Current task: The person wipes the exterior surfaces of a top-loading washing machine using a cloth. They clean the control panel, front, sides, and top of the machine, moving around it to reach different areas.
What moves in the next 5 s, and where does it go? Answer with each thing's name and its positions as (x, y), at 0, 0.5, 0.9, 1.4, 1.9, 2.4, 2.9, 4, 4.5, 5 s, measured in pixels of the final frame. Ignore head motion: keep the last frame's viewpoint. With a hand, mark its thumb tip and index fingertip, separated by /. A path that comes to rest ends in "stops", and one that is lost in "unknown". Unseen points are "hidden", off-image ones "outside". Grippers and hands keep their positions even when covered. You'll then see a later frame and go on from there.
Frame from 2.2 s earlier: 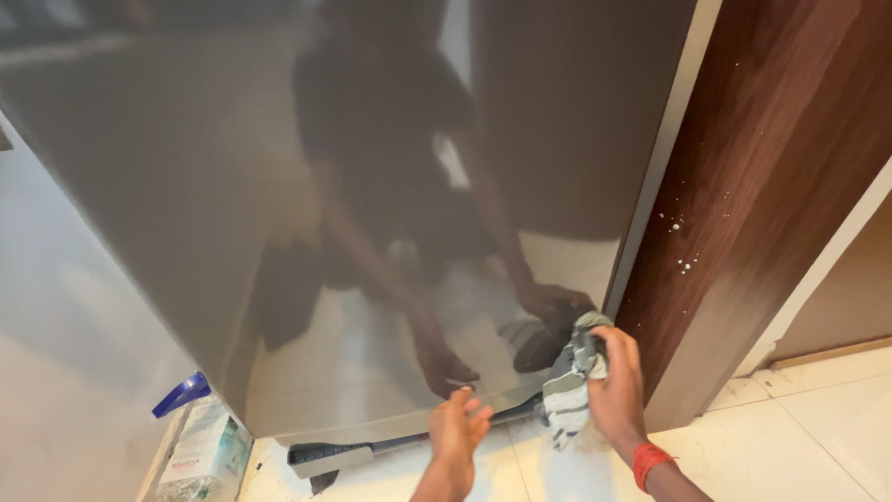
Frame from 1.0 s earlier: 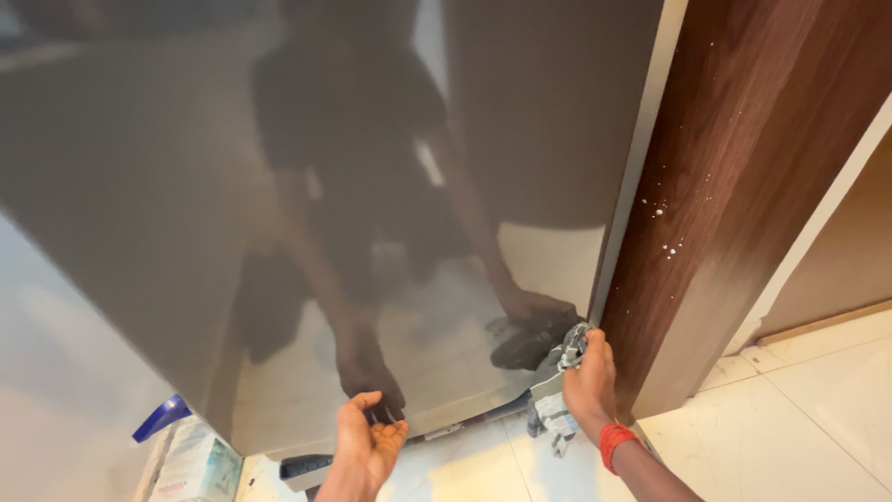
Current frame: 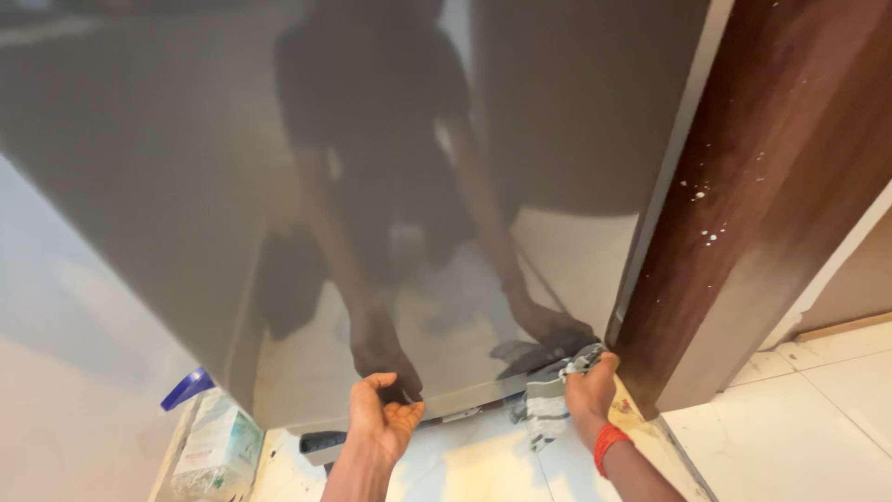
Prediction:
grey and white checked cloth: (553, 393) (499, 410) (452, 405) (432, 404) (409, 413) (414, 409) (403, 412) (347, 417) (416, 406) (461, 396)
left hand: (390, 377)/(403, 396) (458, 433)/(464, 438) (449, 413)/(446, 413) (421, 409)/(416, 406) (399, 410)/(398, 408) (406, 412)/(389, 414) (395, 414)/(381, 414) (345, 420)/(332, 412) (411, 408)/(407, 410) (453, 399)/(462, 409)
right hand: (578, 369)/(601, 355) (526, 382)/(555, 361) (473, 393)/(489, 370) (455, 397)/(471, 380) (432, 406)/(444, 389) (444, 407)/(444, 392) (427, 417)/(432, 403) (365, 443)/(385, 403) (424, 430)/(445, 392) (466, 414)/(495, 383)

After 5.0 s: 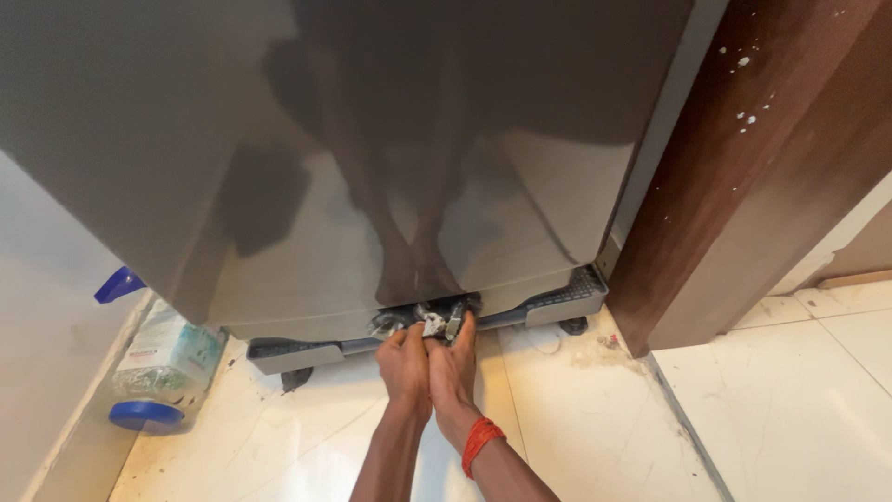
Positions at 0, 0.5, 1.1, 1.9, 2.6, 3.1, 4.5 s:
grey and white checked cloth: (428, 322) (497, 307) (519, 312) (559, 306) (548, 311) (486, 319) (251, 357)
left hand: (419, 325)/(429, 337) (486, 331)/(498, 330) (486, 328)/(490, 324) (571, 357)/(525, 311) (563, 363)/(517, 317) (492, 340)/(450, 329) (240, 349)/(206, 362)
right hand: (429, 339)/(467, 312) (497, 314)/(541, 296) (535, 310)/(586, 280) (556, 322)/(594, 277) (547, 321)/(587, 282) (480, 321)/(519, 305) (282, 371)/(331, 333)

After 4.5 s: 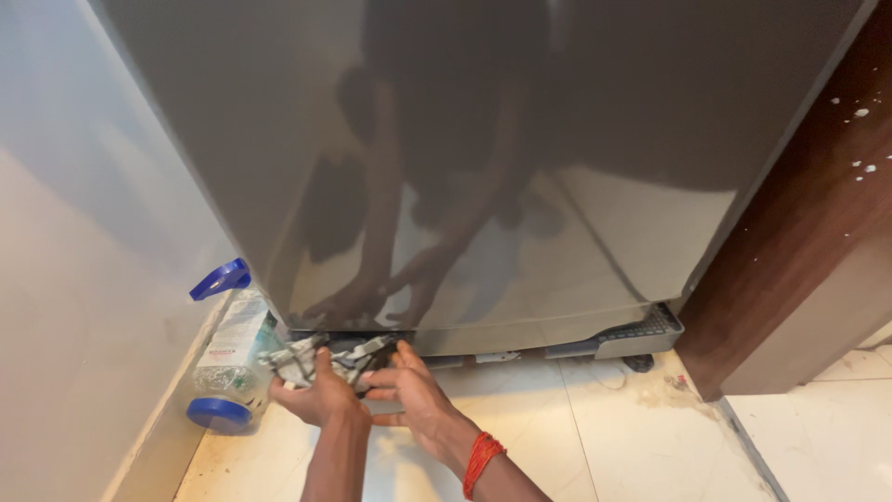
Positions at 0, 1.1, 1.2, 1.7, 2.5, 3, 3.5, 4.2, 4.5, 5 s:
grey and white checked cloth: (334, 360) (321, 342) (323, 349) (322, 352) (425, 350) (484, 346) (541, 341) (604, 333) (628, 331) (625, 333)
left hand: (324, 351)/(292, 360) (316, 355)/(308, 329) (301, 345)/(299, 317) (312, 359)/(287, 324) (441, 366)/(388, 351) (500, 366)/(449, 342) (569, 364)/(520, 343) (610, 375)/(587, 340) (624, 392)/(606, 336) (469, 365)/(459, 350)
right hand: (369, 375)/(406, 343) (328, 395)/(363, 348) (324, 401)/(360, 351) (329, 412)/(363, 356) (453, 400)/(463, 345) (502, 364)/(511, 339) (551, 353)/(564, 333) (598, 336)/(638, 328) (625, 330)/(658, 323) (640, 325)/(663, 325)

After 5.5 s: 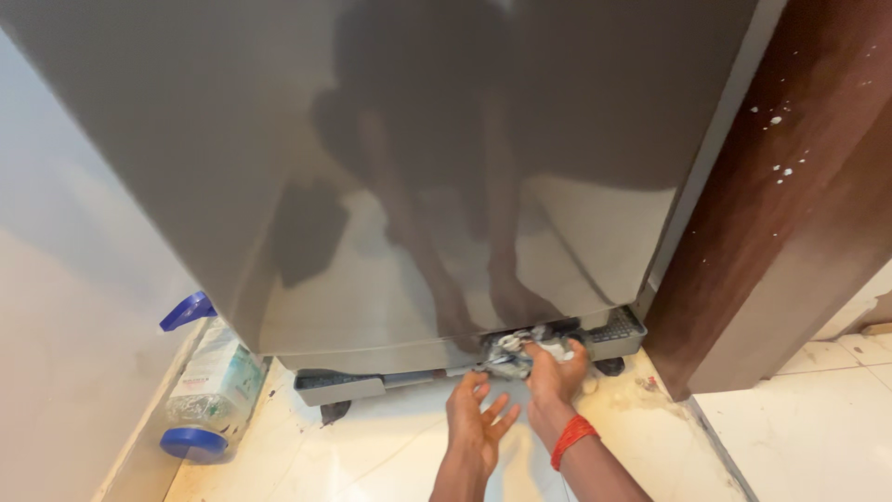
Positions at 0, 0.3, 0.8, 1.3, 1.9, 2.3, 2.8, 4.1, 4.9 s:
grey and white checked cloth: (520, 353) (482, 360) (435, 371) (350, 387) (497, 356) (590, 340) (540, 343) (478, 347) (360, 362)
left hand: (478, 373)/(484, 375) (465, 363)/(464, 363) (414, 373)/(413, 374) (330, 408)/(342, 399) (504, 398)/(508, 392) (497, 387)/(499, 371) (525, 355)/(527, 349) (469, 347)/(485, 347) (346, 360)/(354, 358)
right hand: (526, 344)/(562, 337) (487, 355)/(520, 351) (435, 365)/(463, 358) (355, 396)/(378, 364) (501, 356)/(522, 335) (602, 336)/(616, 320) (545, 334)/(548, 324) (487, 336)/(487, 331) (373, 358)/(367, 351)

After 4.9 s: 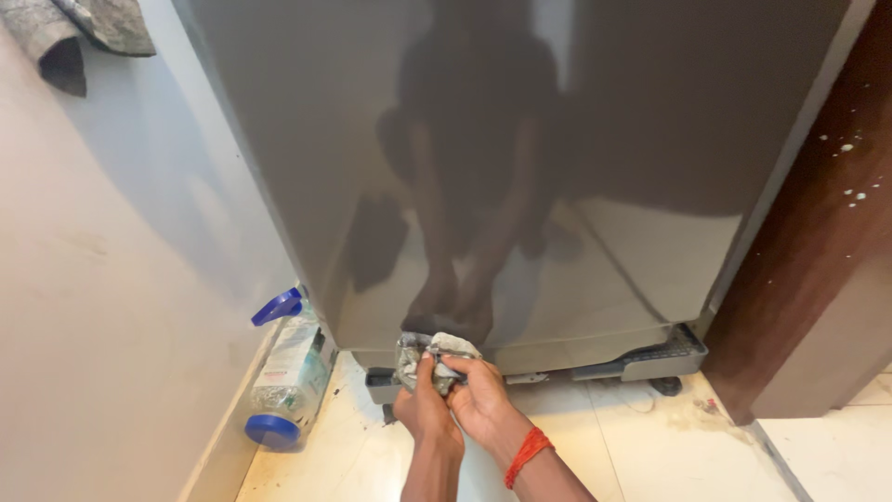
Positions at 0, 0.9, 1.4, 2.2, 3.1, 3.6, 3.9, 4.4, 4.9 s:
grey and white checked cloth: (435, 358) (343, 358) (414, 358) (515, 362) (518, 362) (496, 367) (525, 366) (557, 367) (621, 348)
left hand: (424, 355)/(429, 354) (332, 353)/(337, 352) (404, 352)/(409, 353) (502, 353)/(507, 353) (508, 357)/(520, 352) (482, 364)/(490, 357) (514, 364)/(523, 359) (552, 364)/(556, 362) (630, 375)/(640, 375)
right hand: (448, 355)/(441, 348) (362, 357)/(352, 353) (435, 359)/(431, 352) (536, 359)/(532, 351) (534, 359)/(533, 348) (515, 364)/(508, 354) (542, 365)/(534, 357) (573, 368)/(563, 361) (633, 344)/(625, 344)

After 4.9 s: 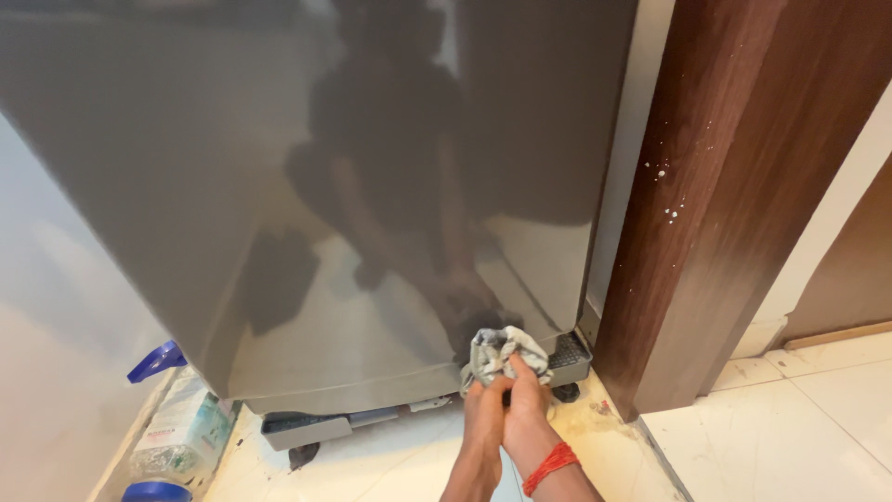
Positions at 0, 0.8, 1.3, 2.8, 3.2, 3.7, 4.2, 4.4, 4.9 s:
grey and white checked cloth: (503, 356) (565, 295) (599, 261) (526, 213) (531, 167) (513, 199) (548, 168) (549, 174) (545, 140)
left hand: (506, 381)/(519, 379) (484, 339)/(479, 317) (536, 270)/(548, 255) (554, 176)/(535, 165) (571, 155)/(544, 137) (557, 165)/(532, 156) (601, 134)/(589, 107) (592, 127)/(563, 111) (596, 121)/(565, 112)
right hand: (516, 350)/(511, 351) (554, 292)/(557, 270) (582, 268)/(594, 260) (530, 212)/(509, 226) (532, 176)/(506, 177) (525, 202)/(507, 222) (553, 167)/(526, 176) (559, 173)/(535, 182) (555, 150)/(530, 166)

